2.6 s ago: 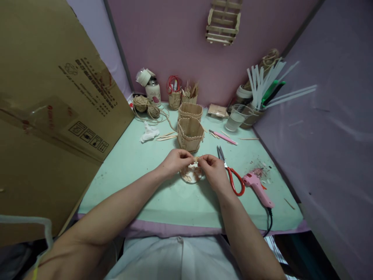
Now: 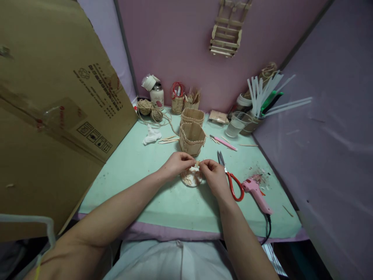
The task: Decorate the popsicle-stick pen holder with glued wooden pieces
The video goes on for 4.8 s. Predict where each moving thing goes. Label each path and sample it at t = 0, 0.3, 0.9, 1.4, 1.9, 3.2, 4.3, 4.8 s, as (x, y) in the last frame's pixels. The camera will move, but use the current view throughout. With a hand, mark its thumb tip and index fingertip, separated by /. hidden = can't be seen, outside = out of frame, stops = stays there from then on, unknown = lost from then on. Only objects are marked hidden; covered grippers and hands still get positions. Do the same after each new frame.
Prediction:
pink hot glue gun: (255, 191) (255, 191) (255, 191) (258, 187) (278, 177) (224, 154) (226, 169) (232, 186)
small wooden decoration piece: (197, 163) (197, 163) (197, 160) hidden hidden (188, 136) (183, 158) (188, 170)
left hand: (197, 163)/(196, 164) (196, 162)/(195, 164) (197, 160)/(195, 161) (193, 156)/(194, 157) (191, 149)/(191, 153) (187, 136)/(186, 138) (175, 160)/(181, 158) (182, 173)/(191, 175)
right hand: (199, 163)/(199, 167) (205, 161)/(203, 163) (252, 191)/(262, 188) (250, 189)/(255, 189) (265, 185)/(259, 180) (224, 164)/(212, 162) (225, 179)/(210, 179) (234, 196)/(221, 197)

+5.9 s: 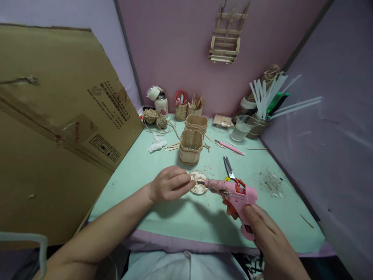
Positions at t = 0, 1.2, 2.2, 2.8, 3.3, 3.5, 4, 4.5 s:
pink hot glue gun: (238, 196) hidden (266, 191) stops
small wooden decoration piece: (194, 180) hidden (195, 173) (197, 172) (206, 161) (204, 145) (197, 137) (196, 138)
left hand: (191, 182)/(193, 184) (189, 178)/(193, 178) (191, 172)/(194, 171) (189, 169)/(193, 163) (193, 142)/(192, 146) (193, 134)/(191, 139) (191, 131)/(193, 136) (195, 140)/(196, 135)

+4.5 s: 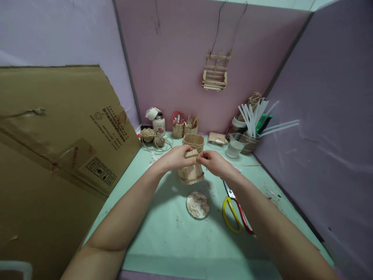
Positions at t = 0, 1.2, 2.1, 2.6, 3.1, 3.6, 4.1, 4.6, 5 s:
left hand: (195, 161)/(195, 155) (193, 161)/(192, 158) (194, 162)/(194, 159) (196, 157)/(195, 159) (194, 160)/(197, 159) (195, 162)/(197, 160) (193, 168)/(197, 160) (196, 164)/(196, 160) (199, 164)/(199, 160)
right hand: (198, 159)/(200, 163) (200, 161)/(200, 160) (199, 163)/(200, 162) (201, 161)/(201, 163) (196, 161)/(201, 163) (197, 161)/(202, 164) (198, 163)/(202, 164) (204, 162)/(202, 164) (216, 159)/(213, 162)

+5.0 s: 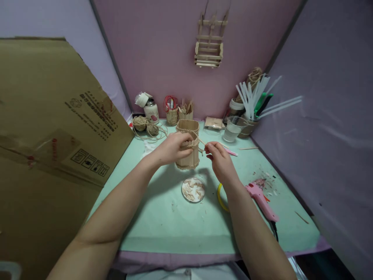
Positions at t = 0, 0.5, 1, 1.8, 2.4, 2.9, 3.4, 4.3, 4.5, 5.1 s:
small wooden decoration piece: hidden hidden hidden (198, 180) (196, 183) (191, 181) (186, 178) (190, 185) stops
left hand: (192, 150)/(191, 146) (186, 164)/(189, 167) (184, 162)/(189, 159) (192, 184)/(193, 183) (199, 188)/(194, 184) (194, 182)/(191, 181) (189, 179)/(186, 177) (191, 186)/(189, 184) stops
right hand: (209, 144)/(206, 148) (209, 175)/(209, 179) (204, 183)/(203, 187) (204, 180)/(200, 180) (198, 185)/(194, 182) (213, 185)/(211, 185) (205, 184)/(202, 185) (198, 184)/(193, 191) (197, 187)/(192, 192) (197, 188)/(190, 192)

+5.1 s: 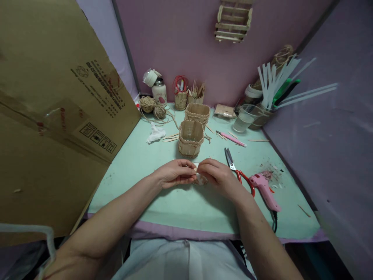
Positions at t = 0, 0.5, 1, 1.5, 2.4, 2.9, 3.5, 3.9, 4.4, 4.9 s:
small wooden decoration piece: (196, 168) (197, 163) (198, 165) (198, 166) (198, 166) (198, 166) (198, 166) (197, 167) (194, 163) (189, 161)
left hand: (198, 172)/(194, 169) (200, 164)/(193, 162) (200, 165)/(194, 165) (199, 167)/(195, 166) (199, 166)/(195, 166) (200, 167)/(195, 167) (201, 168)/(196, 167) (200, 165)/(196, 164) (197, 160)/(193, 161) (193, 157)/(189, 157)
right hand: (203, 172)/(195, 174) (200, 164)/(200, 168) (200, 165)/(200, 170) (200, 165)/(200, 171) (200, 165)/(201, 171) (200, 165)/(201, 171) (201, 166)/(202, 172) (214, 189)/(214, 196) (252, 189)/(249, 185) (222, 178)/(219, 177)

